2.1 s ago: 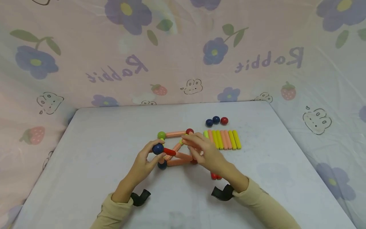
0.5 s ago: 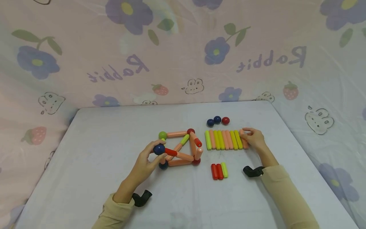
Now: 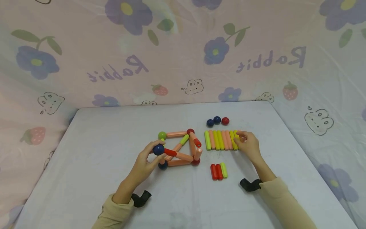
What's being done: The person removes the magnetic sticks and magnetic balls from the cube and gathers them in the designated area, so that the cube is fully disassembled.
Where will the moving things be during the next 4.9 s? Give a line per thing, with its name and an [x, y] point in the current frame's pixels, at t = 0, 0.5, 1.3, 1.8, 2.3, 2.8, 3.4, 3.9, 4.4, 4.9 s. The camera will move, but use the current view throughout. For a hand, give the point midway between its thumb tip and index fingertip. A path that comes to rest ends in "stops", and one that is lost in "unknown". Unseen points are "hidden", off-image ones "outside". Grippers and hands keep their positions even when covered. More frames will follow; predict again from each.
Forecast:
long pink magnetic stick: [198, 153] [198, 153] [202, 153] [205, 151] [207, 149] [236, 135] [245, 138] stops
right hand: [238, 137] [204, 155] [199, 160] [201, 156] [204, 153] [235, 141] [249, 137] [245, 138] [209, 147] [200, 144]

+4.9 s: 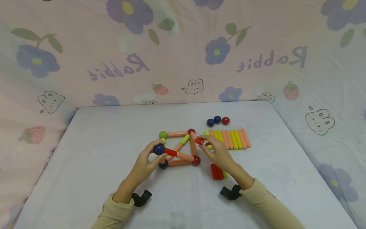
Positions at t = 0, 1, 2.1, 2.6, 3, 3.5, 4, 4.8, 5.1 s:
short red magnetic stick: [201, 141] [229, 163] [230, 168] stops
long pink magnetic stick: [194, 136] [194, 136] [194, 136] [194, 136] [194, 126] [204, 123] [237, 124] [251, 137] [252, 136]
right hand: [200, 143] [230, 162] [202, 138] [193, 135] [194, 131] [205, 128] [240, 130] [255, 141] [244, 139]

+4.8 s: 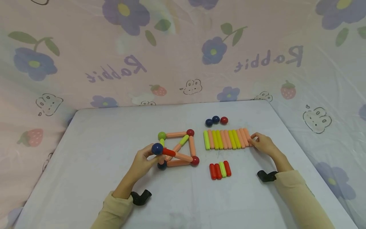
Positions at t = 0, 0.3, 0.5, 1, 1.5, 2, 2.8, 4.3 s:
dark blue magnetic ball: [157, 149] [157, 144] [157, 144] [157, 144] [157, 145] [163, 135] [219, 123] [231, 120]
left hand: [166, 156] [165, 152] [166, 148] [165, 149] [164, 149] [165, 148] [163, 162] [165, 163]
right hand: [253, 140] [242, 138] [223, 141] [168, 147] [157, 146] [165, 137] [221, 124] [235, 119]

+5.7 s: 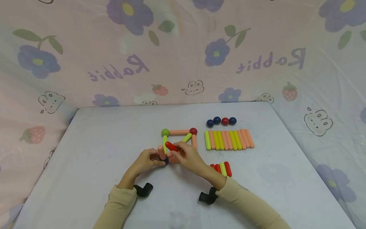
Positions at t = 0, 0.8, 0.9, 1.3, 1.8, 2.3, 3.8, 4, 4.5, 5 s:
short red magnetic stick: [172, 147] [197, 151] [203, 153] [225, 160] [233, 168] stops
long pink magnetic stick: [185, 155] [185, 155] [185, 155] [185, 155] [185, 155] [185, 155] [190, 149] [195, 145] [224, 132] [249, 133]
right hand: [172, 151] [198, 155] [204, 157] [227, 163] [236, 171] [229, 166] [192, 154] [196, 149] [229, 138] [256, 138]

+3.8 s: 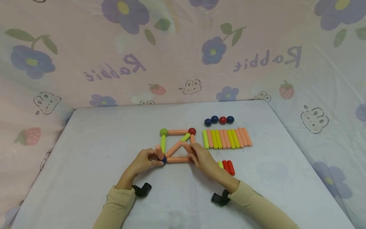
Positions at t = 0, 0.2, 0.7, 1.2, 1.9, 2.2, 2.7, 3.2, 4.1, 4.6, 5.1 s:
long pink magnetic stick: [188, 149] [193, 144] [222, 131] [246, 132] [250, 136] stops
long pink magnetic stick: [160, 153] [160, 153] [160, 153] [160, 153] [160, 153] [160, 153] [160, 153] [160, 153] [160, 154] [166, 148] [182, 148]
right hand: [190, 153] [194, 148] [226, 136] [253, 137] [255, 140] [255, 140] [253, 139] [205, 151] [161, 157] [165, 154] [182, 152]

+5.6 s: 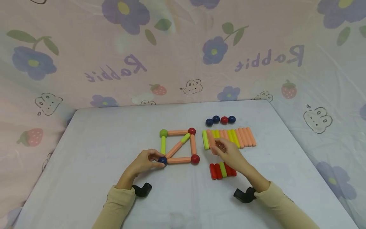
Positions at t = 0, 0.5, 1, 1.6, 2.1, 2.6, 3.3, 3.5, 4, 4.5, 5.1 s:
long pink magnetic stick: [212, 141] [243, 133] [255, 134] [255, 135] stops
red magnetic ball: [195, 159] [195, 159] [195, 159] [195, 159] [195, 159] [195, 159] [194, 159] [196, 158] [199, 158] [219, 136] [240, 120]
right hand: [214, 146] [246, 136] [260, 135] [260, 137] [230, 146] [197, 159] [191, 161] [193, 160] [196, 159] [219, 139] [241, 120]

